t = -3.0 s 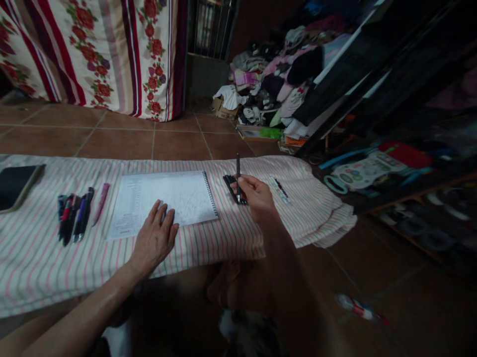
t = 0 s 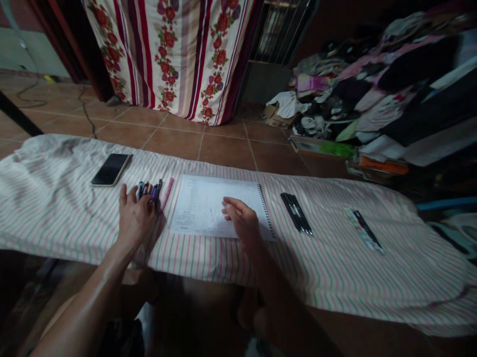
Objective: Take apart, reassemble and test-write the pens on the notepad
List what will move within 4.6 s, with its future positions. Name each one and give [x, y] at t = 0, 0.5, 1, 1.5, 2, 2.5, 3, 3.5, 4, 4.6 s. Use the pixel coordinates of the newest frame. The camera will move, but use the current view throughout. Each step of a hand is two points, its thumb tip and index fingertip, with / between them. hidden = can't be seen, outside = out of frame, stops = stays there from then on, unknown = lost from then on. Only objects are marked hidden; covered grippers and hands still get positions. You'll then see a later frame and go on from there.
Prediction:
purple pen with black grip: [154, 194] [154, 194] [154, 194] [155, 194] [153, 190] [201, 196] [223, 199] [227, 195] stops
left hand: [153, 202]/[156, 199] [154, 204]/[156, 200] [153, 205]/[157, 197] [154, 203]/[151, 201] [151, 194]/[149, 194] [201, 202]/[197, 203] [208, 197]/[210, 206] [211, 203]/[209, 201] [210, 200]/[206, 198] [210, 200]/[206, 198]
right hand: [226, 204]/[222, 199] [227, 206]/[223, 201] [224, 203]/[221, 200] [223, 203]/[219, 200] [225, 199]/[221, 196] [216, 198]/[212, 199] [228, 191]/[224, 196] [235, 189]/[230, 192] [225, 190]/[223, 195] [221, 192]/[217, 196]

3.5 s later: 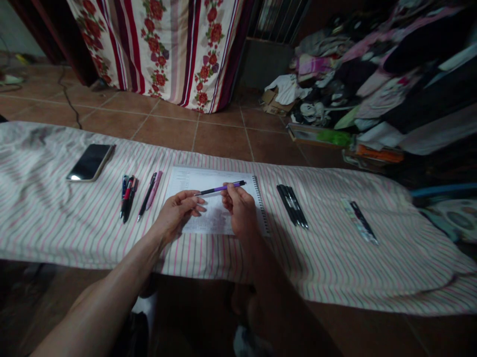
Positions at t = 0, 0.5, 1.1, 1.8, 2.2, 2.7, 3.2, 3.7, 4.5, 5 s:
purple pen with black grip: [219, 189] [218, 190] [218, 190] [199, 204] [189, 205] [197, 200] [196, 204] [197, 203] [196, 202] [195, 200]
small silver pen tip cone: hidden hidden hidden [188, 183] [186, 178] [208, 189] hidden hidden hidden [209, 191]
left hand: [202, 199]/[200, 195] [200, 196]/[196, 193] [200, 195]/[196, 193] [193, 192]/[194, 190] [189, 189]/[191, 186] [204, 198]/[203, 198] [203, 204]/[207, 200] [203, 204]/[208, 201] [201, 203]/[205, 198] [199, 202]/[202, 198]
right hand: [228, 182]/[223, 185] [217, 184]/[215, 189] [212, 186]/[208, 190] [197, 207]/[187, 191] [208, 200]/[197, 187] [211, 191]/[208, 191] [209, 192]/[208, 197] [209, 192]/[206, 192] stops

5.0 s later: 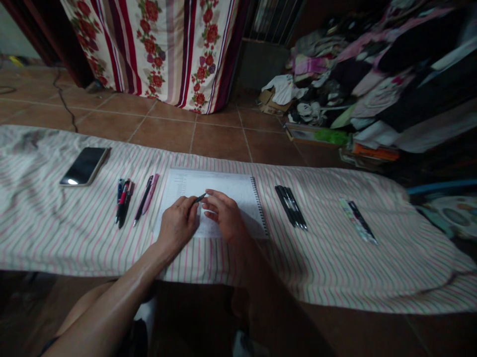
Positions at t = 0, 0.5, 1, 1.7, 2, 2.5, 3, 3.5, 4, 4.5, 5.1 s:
purple pen with black grip: [192, 203] [193, 205] [192, 207] [200, 204] [203, 204] [202, 206] [201, 205] [199, 204] [199, 203] [199, 204] [203, 205]
small silver pen tip cone: [206, 194] hidden hidden hidden hidden [214, 197] [215, 196] [217, 195] [223, 193] [233, 192] [247, 202]
left hand: [196, 206]/[199, 201] [196, 207]/[198, 203] [197, 208]/[199, 206] [205, 205]/[207, 202] [207, 205]/[208, 203] [207, 206]/[208, 204] [205, 206]/[206, 203] [203, 205]/[204, 200] [201, 205]/[202, 200] [203, 206]/[203, 201] [208, 207]/[207, 204]
right hand: [207, 195]/[206, 193] [205, 196]/[205, 195] [205, 197]/[205, 199] [213, 195]/[212, 195] [217, 193]/[215, 194] [218, 193]/[217, 194] [220, 192]/[218, 192] [222, 192]/[222, 191] [225, 194]/[225, 191] [232, 195]/[231, 193] [246, 202]/[244, 200]

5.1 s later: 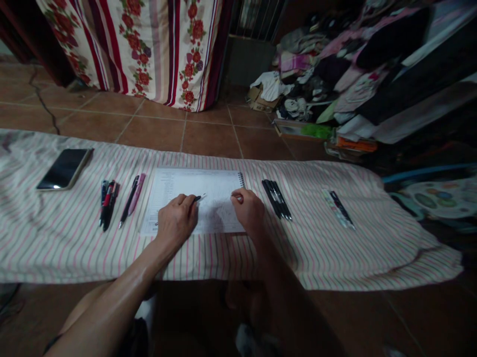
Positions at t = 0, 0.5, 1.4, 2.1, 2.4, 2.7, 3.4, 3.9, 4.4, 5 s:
small silver pen tip cone: [235, 196] [231, 198] [230, 199] [203, 198] [201, 198] [201, 199] [202, 199] [200, 199] [206, 194] [206, 193]
right hand: [234, 197]/[232, 195] [234, 201]/[231, 195] [233, 201]/[231, 195] [206, 197]/[203, 200] [203, 195]/[200, 199] [202, 195]/[201, 199] [202, 196]/[202, 199] [200, 195]/[200, 199] [206, 193]/[205, 196] [206, 189]/[204, 197]

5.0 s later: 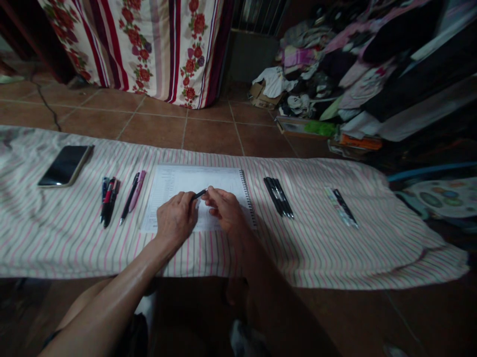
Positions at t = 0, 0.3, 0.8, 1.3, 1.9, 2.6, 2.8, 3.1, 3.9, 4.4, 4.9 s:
small silver pen tip cone: [207, 190] [206, 191] [206, 192] [207, 193] [206, 190] [209, 190] [209, 191] [210, 191] [212, 191] [212, 190] [218, 186]
right hand: [207, 187]/[205, 195] [206, 188]/[204, 195] [205, 189]/[205, 196] [206, 189]/[206, 198] [205, 185]/[203, 194] [209, 189]/[206, 192] [210, 189]/[208, 191] [211, 188]/[210, 191] [213, 189]/[212, 193] [211, 188]/[210, 193] [217, 185]/[216, 189]

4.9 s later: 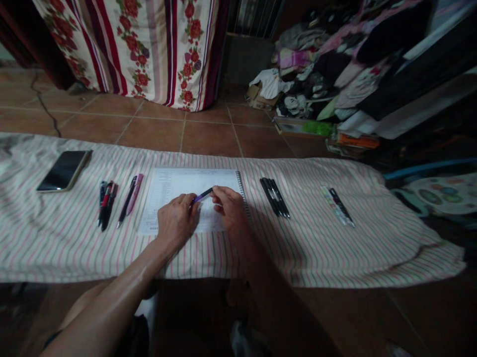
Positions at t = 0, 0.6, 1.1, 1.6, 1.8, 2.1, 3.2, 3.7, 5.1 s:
left hand: [197, 203]/[195, 199] [194, 201]/[195, 198] [196, 203]/[196, 202] [193, 202]/[194, 204] [194, 203]/[194, 204] [194, 203]/[196, 206] [196, 203]/[198, 206] stops
right hand: [213, 186]/[212, 191] [212, 185]/[211, 191] [206, 188]/[207, 198] [204, 187]/[205, 191] [203, 187]/[207, 193] [204, 189]/[205, 192] stops

